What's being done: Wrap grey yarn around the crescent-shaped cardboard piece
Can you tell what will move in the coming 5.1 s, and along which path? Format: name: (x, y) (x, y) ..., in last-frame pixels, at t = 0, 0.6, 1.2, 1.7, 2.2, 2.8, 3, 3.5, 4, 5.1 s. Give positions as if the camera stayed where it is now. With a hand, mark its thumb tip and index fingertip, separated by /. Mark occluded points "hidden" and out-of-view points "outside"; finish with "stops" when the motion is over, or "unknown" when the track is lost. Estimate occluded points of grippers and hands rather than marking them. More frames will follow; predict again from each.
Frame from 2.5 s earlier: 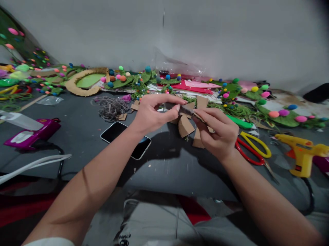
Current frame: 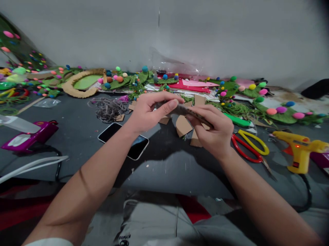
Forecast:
crescent cardboard wrapped in grey yarn: (182, 110) (183, 104) (181, 105) (181, 109) (181, 97) (183, 99) (182, 98) (182, 98) (188, 101) (185, 109)
left hand: (179, 106)/(183, 101) (175, 107)/(170, 107) (171, 94)/(162, 110) (177, 112)/(173, 114) (171, 113)/(171, 107) (172, 111)/(170, 111) (171, 112)/(167, 112) (171, 111)/(168, 110) (172, 98)/(170, 110) (174, 95)/(170, 116)
right hand: (192, 117)/(188, 112) (206, 102)/(201, 106) (200, 100)/(199, 109) (199, 103)/(199, 110) (207, 103)/(210, 100) (208, 104)/(212, 102) (207, 104)/(211, 101) (209, 102)/(211, 100) (176, 118)/(179, 125) (171, 125)/(179, 136)

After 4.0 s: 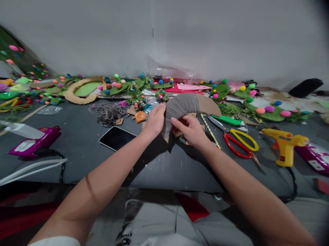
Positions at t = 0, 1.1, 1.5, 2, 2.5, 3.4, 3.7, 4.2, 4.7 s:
crescent cardboard wrapped in grey yarn: (181, 105) (178, 111) (178, 110) (181, 108) (182, 108) (183, 110) (183, 111) (182, 110) (179, 112)
left hand: (166, 101)/(166, 113) (167, 99)/(166, 118) (169, 100)/(171, 110) (170, 109)/(169, 109) (168, 109)/(167, 111) (173, 110)/(171, 110) (174, 111)/(173, 112) (175, 112)/(176, 113) (174, 108)/(173, 109)
right hand: (170, 120)/(174, 126) (166, 126)/(174, 136) (171, 122)/(174, 131) (174, 119)/(174, 126) (175, 119)/(174, 125) (173, 123)/(174, 128) (184, 109)/(183, 109) (181, 113)/(181, 111) unknown

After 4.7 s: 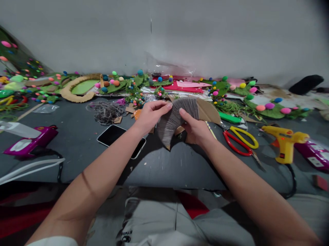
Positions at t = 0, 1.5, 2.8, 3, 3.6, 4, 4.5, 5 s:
crescent cardboard wrapped in grey yarn: (179, 109) (178, 109) (177, 129) (177, 129) (177, 130) (178, 128) (177, 129) (176, 127)
left hand: (173, 105)/(172, 107) (171, 108)/(168, 112) (176, 118)/(171, 124) (176, 118)/(171, 125) (176, 119)/(171, 125) (173, 117)/(170, 123) (175, 119)/(172, 124) (173, 116)/(170, 123)

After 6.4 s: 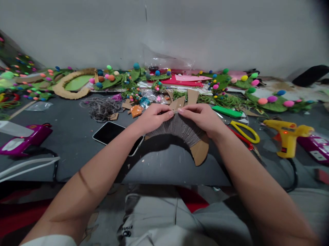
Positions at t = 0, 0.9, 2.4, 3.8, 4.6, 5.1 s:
crescent cardboard wrapped in grey yarn: (176, 124) (176, 127) (176, 117) (176, 118) (173, 128) (173, 129)
left hand: (175, 113)/(171, 120) (175, 115)/(172, 122) (170, 110)/(166, 116) (170, 111)/(167, 116) (176, 117)/(174, 118) (173, 117)/(175, 117)
right hand: (179, 110)/(178, 115) (178, 114)/(179, 117) (185, 108)/(186, 110) (186, 107)/(185, 109) (178, 116)/(176, 117) (178, 116)/(178, 116)

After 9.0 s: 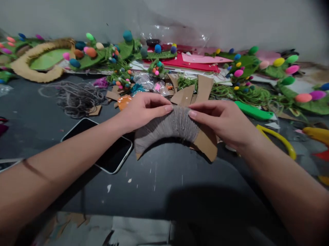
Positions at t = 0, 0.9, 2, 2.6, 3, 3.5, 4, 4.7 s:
crescent cardboard wrapped in grey yarn: (174, 124) (173, 127) (175, 127) (172, 132) (169, 136) (170, 135) (169, 137) (170, 134)
left hand: (174, 109)/(173, 110) (177, 114)/(176, 115) (177, 112)/(175, 114) (181, 122)/(184, 116) (179, 124)/(185, 119) (179, 124)/(182, 117) (178, 124)/(181, 119) (180, 123)/(181, 115)
right hand: (188, 113)/(186, 110) (183, 116)/(184, 117) (191, 114)/(192, 120) (189, 117)/(186, 119) (185, 126)/(185, 124) (185, 125)/(184, 121) (185, 124)/(182, 122) (185, 120)/(184, 124)

